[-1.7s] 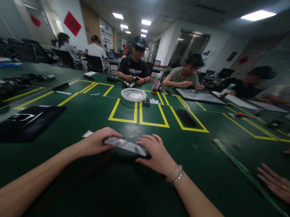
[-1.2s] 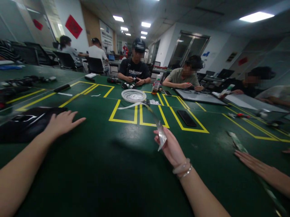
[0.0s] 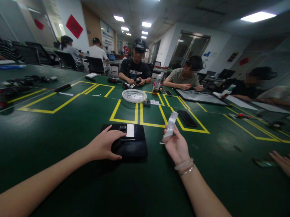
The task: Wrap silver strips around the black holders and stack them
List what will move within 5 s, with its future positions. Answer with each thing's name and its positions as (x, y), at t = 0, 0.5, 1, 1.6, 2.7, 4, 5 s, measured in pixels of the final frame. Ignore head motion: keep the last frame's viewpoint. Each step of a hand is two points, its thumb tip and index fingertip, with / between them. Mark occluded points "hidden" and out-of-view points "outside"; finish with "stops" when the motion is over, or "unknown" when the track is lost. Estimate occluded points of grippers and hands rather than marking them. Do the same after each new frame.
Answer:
silver strip: (172, 122) (157, 92) (115, 148) (94, 129) (51, 128) (173, 118) (173, 96)
flat black holder: (124, 141) (124, 142) (123, 141) (102, 123) (32, 122) (39, 120) (128, 142)
left hand: (120, 155)/(126, 134) (123, 157)/(128, 149) (120, 158)/(127, 137) (106, 134)/(107, 118) (65, 121)/(63, 124) (62, 119)/(59, 123) (120, 150)/(125, 140)
right hand: (171, 128)/(172, 123) (151, 141)/(143, 133) (142, 152)/(134, 147) (147, 144)/(142, 137) (148, 146)/(144, 143) (174, 127)/(171, 129) (154, 139)/(147, 128)

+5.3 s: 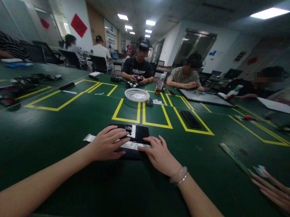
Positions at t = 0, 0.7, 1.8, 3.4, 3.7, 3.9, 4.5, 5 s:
silver strip: (122, 145) (104, 127) hidden (167, 111) (179, 127) (180, 127) (177, 115) (122, 146)
flat black holder: (128, 140) (110, 123) (32, 120) hidden (44, 116) (80, 113) (130, 140) (126, 138)
left hand: (123, 150)/(130, 140) (112, 136)/(113, 119) unknown
right hand: (148, 151)/(139, 148) (150, 145)/(143, 139) (148, 150)/(142, 146) (177, 124)/(176, 123) (181, 129)/(178, 128) (181, 130)/(179, 128) (172, 128)/(174, 119) (150, 150)/(138, 145)

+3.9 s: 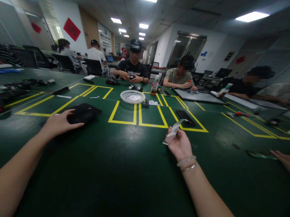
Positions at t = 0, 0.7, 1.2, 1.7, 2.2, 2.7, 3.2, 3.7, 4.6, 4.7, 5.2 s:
silver strip: (175, 127) (171, 115) (118, 148) (115, 148) (95, 130) (51, 122) (81, 130) (114, 140) (169, 125) (170, 127) (171, 123)
flat black holder: (75, 118) (126, 142) (121, 140) (122, 141) (98, 122) (39, 122) (40, 123) (40, 123) (50, 122) (51, 121) (126, 143)
left hand: (82, 124)/(75, 113) (122, 158)/(128, 137) (118, 154)/(123, 146) (121, 158)/(128, 136) (103, 133)/(102, 117) (59, 124)/(50, 124) unknown
right hand: (176, 129)/(174, 127) (167, 127)/(169, 119) (147, 150)/(135, 147) (144, 149)/(137, 146) (145, 148)/(138, 146) (144, 150)/(143, 149) (145, 150)/(143, 149) (140, 155)/(138, 147) (170, 129)/(167, 127) (170, 129)/(168, 126) (171, 126)/(172, 121)

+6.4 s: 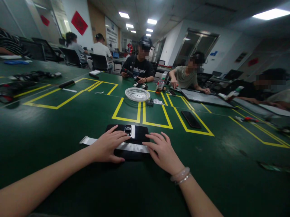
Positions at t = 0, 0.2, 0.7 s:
silver strip: (120, 146) (112, 139) (58, 114)
flat black holder: (126, 142) (120, 134) (56, 108)
left hand: (124, 158)/(131, 138) (121, 150)/(125, 132) (74, 115)/(67, 109)

